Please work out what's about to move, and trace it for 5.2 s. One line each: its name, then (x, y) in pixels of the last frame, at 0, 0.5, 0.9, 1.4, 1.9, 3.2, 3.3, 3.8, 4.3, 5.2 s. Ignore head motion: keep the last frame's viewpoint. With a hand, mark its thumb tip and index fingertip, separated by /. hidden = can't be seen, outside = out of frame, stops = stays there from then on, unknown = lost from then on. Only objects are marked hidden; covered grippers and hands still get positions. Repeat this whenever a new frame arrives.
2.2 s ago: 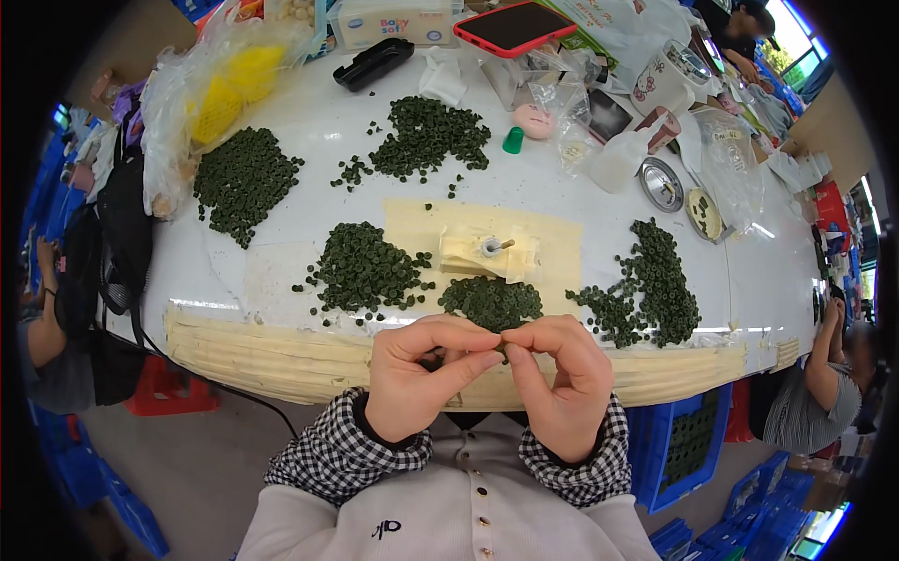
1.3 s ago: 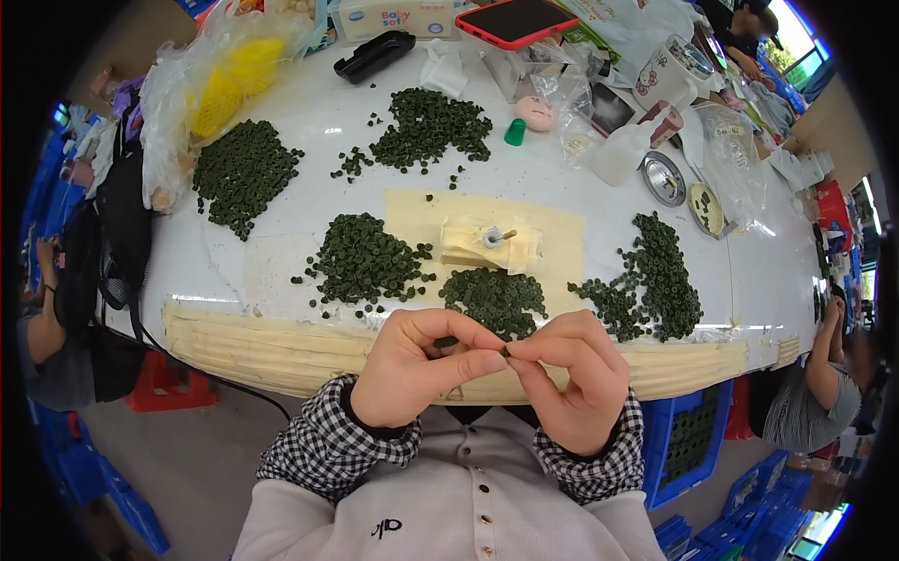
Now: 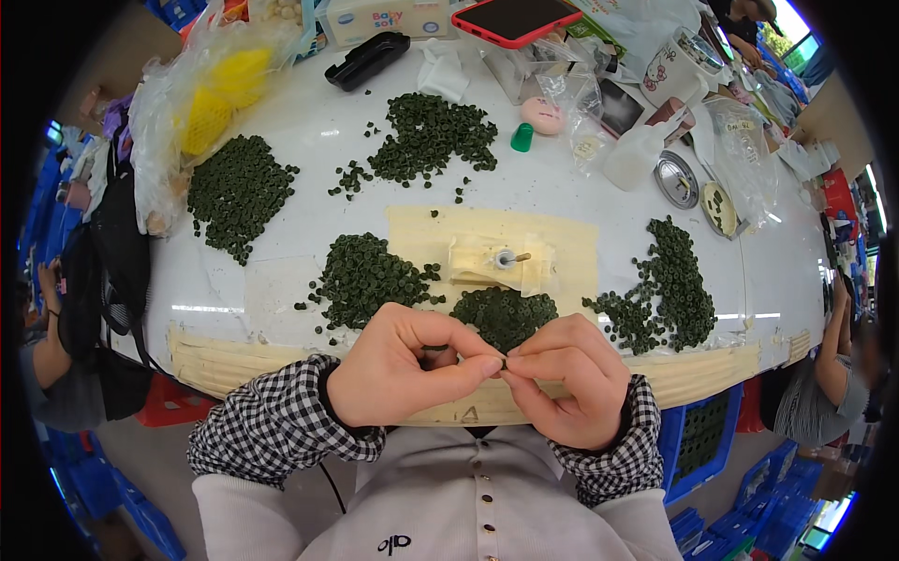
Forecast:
small dark green cap: (503, 363) (505, 368) (469, 324) hidden hidden hidden hidden hidden hidden hidden
small dark green cap: hidden hidden hidden hidden hidden hidden hidden hidden (516, 372) (510, 349)
handful of dark green caps: (433, 352) (425, 366) (403, 329) (350, 369) (422, 381) hidden hidden hidden hidden hidden
left hand: (485, 369)/(493, 367) (489, 375)/(498, 365) (446, 327)/(458, 330) (362, 320)/(376, 287) (413, 329)/(448, 354) (510, 375)/(521, 393) (509, 386)/(521, 394) (508, 384)/(514, 379) (500, 376)/(500, 379) (492, 355)/(510, 341)
right hand: (512, 370)/(522, 362) (516, 373)/(524, 365) (541, 346)/(544, 332) (521, 341)/(525, 334) (535, 340)/(538, 330) (530, 364)/(533, 355) (532, 367)/(536, 357) (534, 383)/(535, 374) (522, 373)/(535, 363) (527, 359)/(533, 346)

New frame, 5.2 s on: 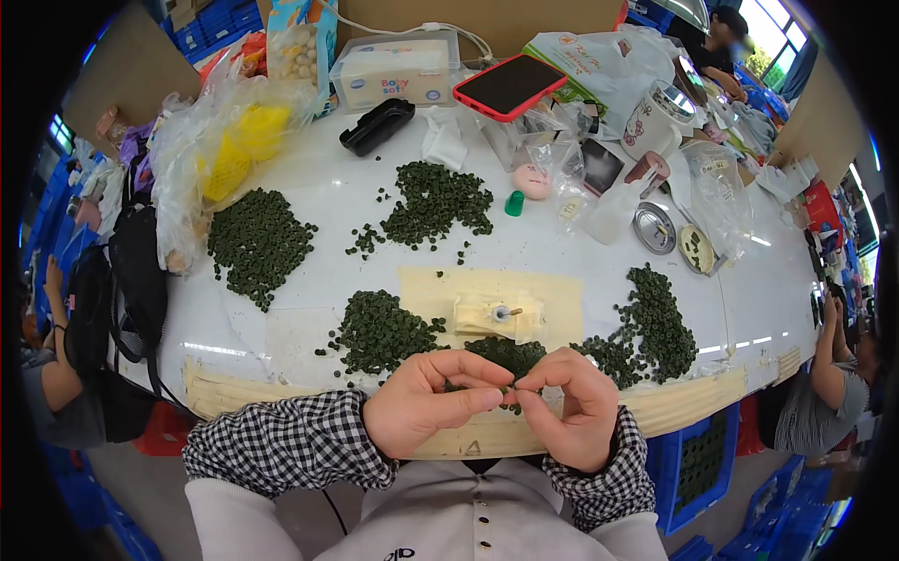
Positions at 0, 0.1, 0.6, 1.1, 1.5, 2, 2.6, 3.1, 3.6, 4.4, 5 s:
small dark green cap: (507, 388) (504, 386) (503, 389) (502, 388) (497, 380) (503, 410) (502, 403) (502, 401) (500, 397) (499, 404) (462, 373)
handful of dark green caps: hidden hidden (451, 379) (448, 377) (441, 373) (455, 386) (449, 385) (450, 385) (448, 383) (447, 388) (401, 365)
left hand: (492, 394)/(507, 381) (486, 393)/(502, 381) (493, 399)/(495, 383) (493, 398)/(496, 383) (488, 390)/(488, 376) (496, 423)/(489, 399) (488, 408)/(500, 400) (487, 404)/(499, 401) (489, 402)/(501, 396) (482, 415)/(490, 411) (446, 380)/(451, 375)
right hand: (522, 396)/(526, 384) (518, 395)/(521, 385) (515, 393)/(517, 386) (516, 391)/(515, 381) (518, 396)/(506, 381) (512, 416)/(509, 401) (505, 408)/(513, 392) (504, 407)/(512, 391) (508, 403)/(511, 390) (511, 409)/(509, 395) (523, 389)/(520, 380)

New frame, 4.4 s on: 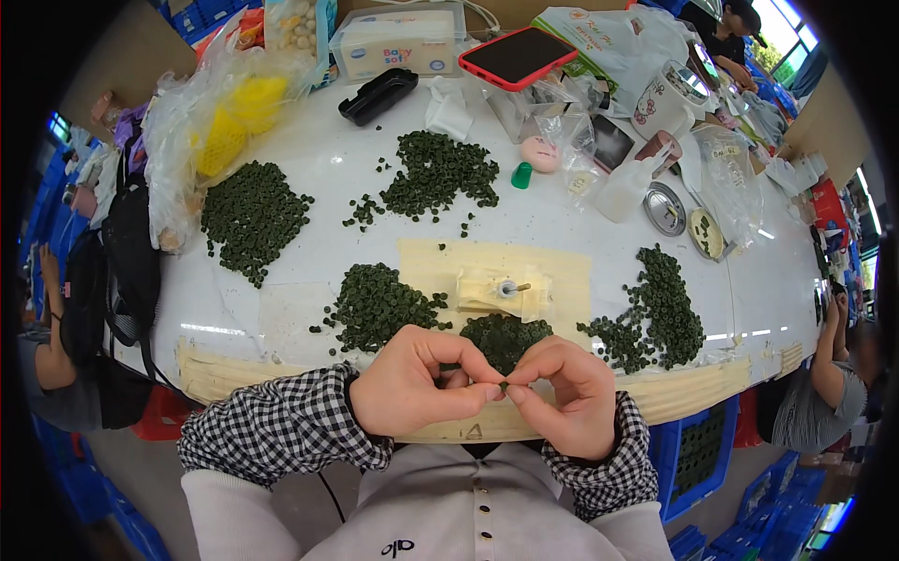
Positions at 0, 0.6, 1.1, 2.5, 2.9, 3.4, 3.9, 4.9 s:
small dark green cap: (503, 386) (464, 352) hidden hidden hidden hidden hidden hidden
handful of dark green caps: (448, 367) (400, 343) (317, 328) hidden hidden hidden hidden hidden
left hand: (485, 398)/(493, 393) (447, 359)/(452, 354) (319, 282)/(331, 258) (453, 349)/(489, 351) (465, 361)/(488, 359) (455, 366)/(476, 353) (475, 373)/(485, 356) (483, 389)/(489, 384)
right hand: (516, 391)/(514, 376) (528, 371)/(525, 360) (528, 371)/(528, 357) (539, 363)/(536, 345) (540, 370)/(536, 346) (533, 366)/(528, 354) (517, 367)/(515, 352) (505, 396)/(505, 382)

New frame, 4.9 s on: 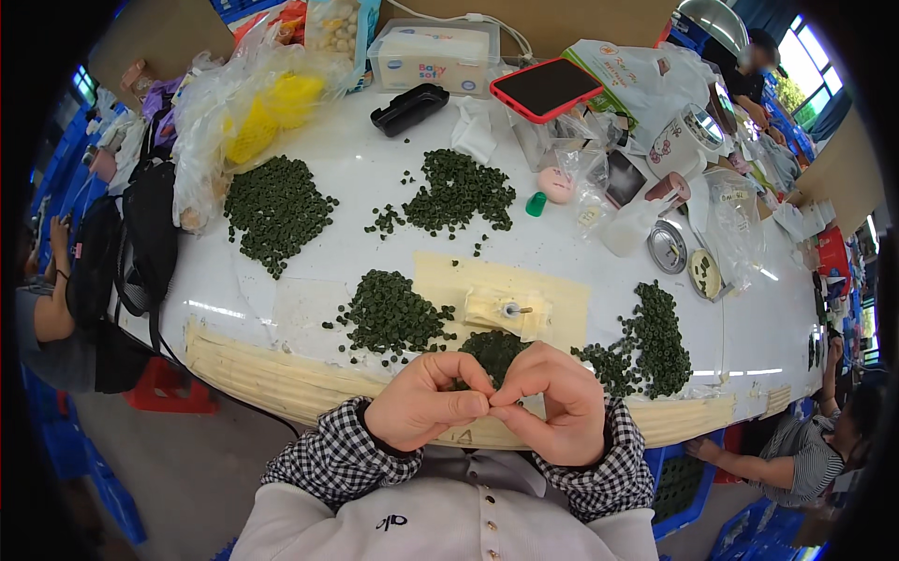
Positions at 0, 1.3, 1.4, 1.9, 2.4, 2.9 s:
handful of dark green caps: hidden (437, 385) (437, 387) (405, 351) (363, 370) hidden
left hand: (479, 398)/(485, 393) (478, 393)/(487, 379) (479, 392)/(488, 379) (396, 316)/(418, 317) (365, 319)/(382, 299) (454, 364)/(482, 344)
right hand: (498, 406)/(500, 393) (504, 389)/(507, 377) (504, 391)/(505, 378) (482, 389)/(487, 379) (483, 377)/(491, 371) (512, 375)/(505, 363)

